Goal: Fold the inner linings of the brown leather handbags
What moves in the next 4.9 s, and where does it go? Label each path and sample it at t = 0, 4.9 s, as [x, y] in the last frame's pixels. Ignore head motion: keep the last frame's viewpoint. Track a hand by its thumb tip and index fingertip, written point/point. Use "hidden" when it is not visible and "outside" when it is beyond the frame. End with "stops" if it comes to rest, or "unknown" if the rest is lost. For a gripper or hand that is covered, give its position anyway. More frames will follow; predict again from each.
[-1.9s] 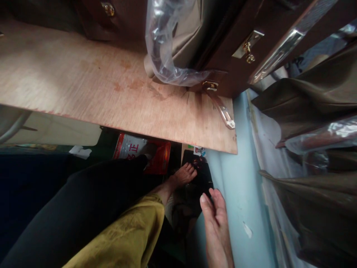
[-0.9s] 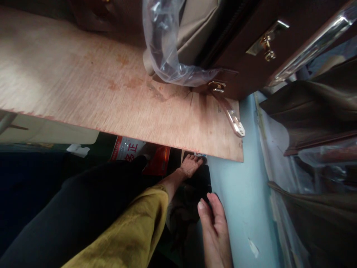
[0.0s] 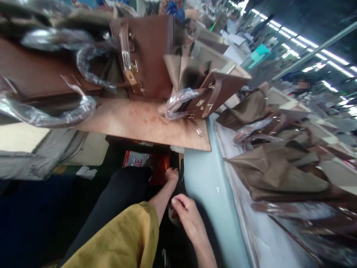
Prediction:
right hand: [174, 199]/[172, 206] [144, 247]/[138, 221]

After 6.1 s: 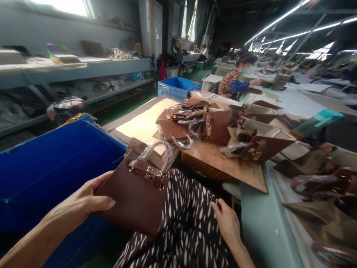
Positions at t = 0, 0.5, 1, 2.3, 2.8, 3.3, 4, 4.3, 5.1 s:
brown leather handbag with olive lining: [136, 194] [159, 204] [159, 203] [191, 214] [179, 199] [189, 203] [188, 221] [184, 220] [185, 223]
left hand: [116, 198]/[124, 172] [143, 234]/[155, 219] [152, 245]/[155, 219] unknown
right hand: [218, 202]/[218, 205] [203, 208]/[204, 189] [174, 199]/[167, 197] [204, 168]/[204, 165] [224, 182]/[215, 181] [217, 211]/[210, 199] [215, 191]/[204, 185] [240, 205]/[234, 195] [240, 224]/[243, 235]

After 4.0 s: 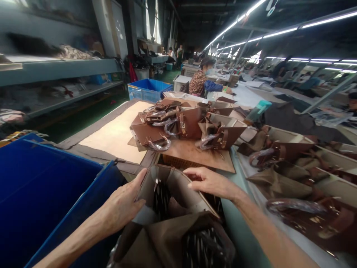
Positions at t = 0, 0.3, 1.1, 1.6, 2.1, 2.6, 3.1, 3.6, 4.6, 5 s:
brown leather handbag with olive lining: [170, 223] [167, 224] [167, 227] [171, 232] [171, 230] [172, 229] [172, 231] [174, 227] [178, 221] [177, 221]
left hand: [142, 197]/[147, 169] [140, 194]/[145, 171] [139, 194]/[150, 190] [188, 231]/[191, 209] [185, 210]/[192, 217] [188, 196]/[189, 203] [188, 193]/[186, 200] [192, 187]/[200, 192] [188, 180]/[186, 183] [189, 180]/[187, 182]
right hand: [192, 186]/[181, 183] [213, 192]/[208, 184] [215, 208]/[218, 217] [208, 215]/[211, 226] [209, 217]/[211, 226] [210, 207]/[204, 207] [211, 206]/[204, 195] [211, 198]/[210, 207] [214, 197]/[214, 210] [215, 198]/[215, 211]

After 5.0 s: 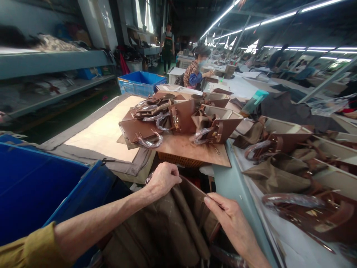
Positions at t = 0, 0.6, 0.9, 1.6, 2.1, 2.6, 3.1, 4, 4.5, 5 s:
brown leather handbag with olive lining: [165, 227] [165, 226] [166, 227] [168, 226] [173, 217] [137, 243] [147, 238] [154, 236] stops
left hand: [180, 180]/[177, 182] [180, 179]/[182, 177] [178, 184]/[183, 190] [179, 189]/[183, 195] [162, 216]/[157, 167] [104, 212]/[139, 197] [125, 218]/[154, 207] [145, 191]/[159, 177] [161, 191]/[170, 191] [165, 191]/[167, 192]
right hand: [207, 199]/[207, 212] [209, 199]/[212, 213] [214, 198]/[211, 209] [197, 193]/[195, 200] [188, 180]/[191, 189] [182, 191]/[189, 201] [185, 188]/[179, 178] [174, 190]/[169, 196] [174, 191]/[165, 188] [173, 192]/[166, 187]

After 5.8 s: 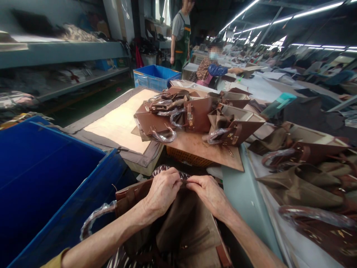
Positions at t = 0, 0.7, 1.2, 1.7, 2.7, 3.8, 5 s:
brown leather handbag with olive lining: [170, 226] [170, 213] [179, 186] [169, 190] [172, 226] stops
left hand: [178, 181]/[178, 189] [176, 184]/[179, 181] unknown

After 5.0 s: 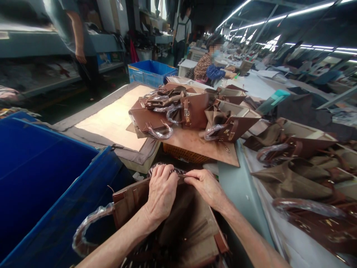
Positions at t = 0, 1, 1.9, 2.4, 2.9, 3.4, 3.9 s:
brown leather handbag with olive lining: [170, 222] [183, 192] [170, 221] [170, 222] stops
left hand: [176, 177]/[177, 180] [175, 177]/[177, 184] [166, 182]/[167, 180] [165, 182]/[166, 183] [166, 182]/[167, 182] [165, 177]/[163, 185] [164, 178]/[165, 184]
right hand: [185, 180]/[180, 178] [187, 182]/[178, 180] [182, 179]/[181, 186] [182, 183]/[177, 179] [174, 175]/[180, 183] [172, 175]/[177, 183] [168, 177]/[166, 184]

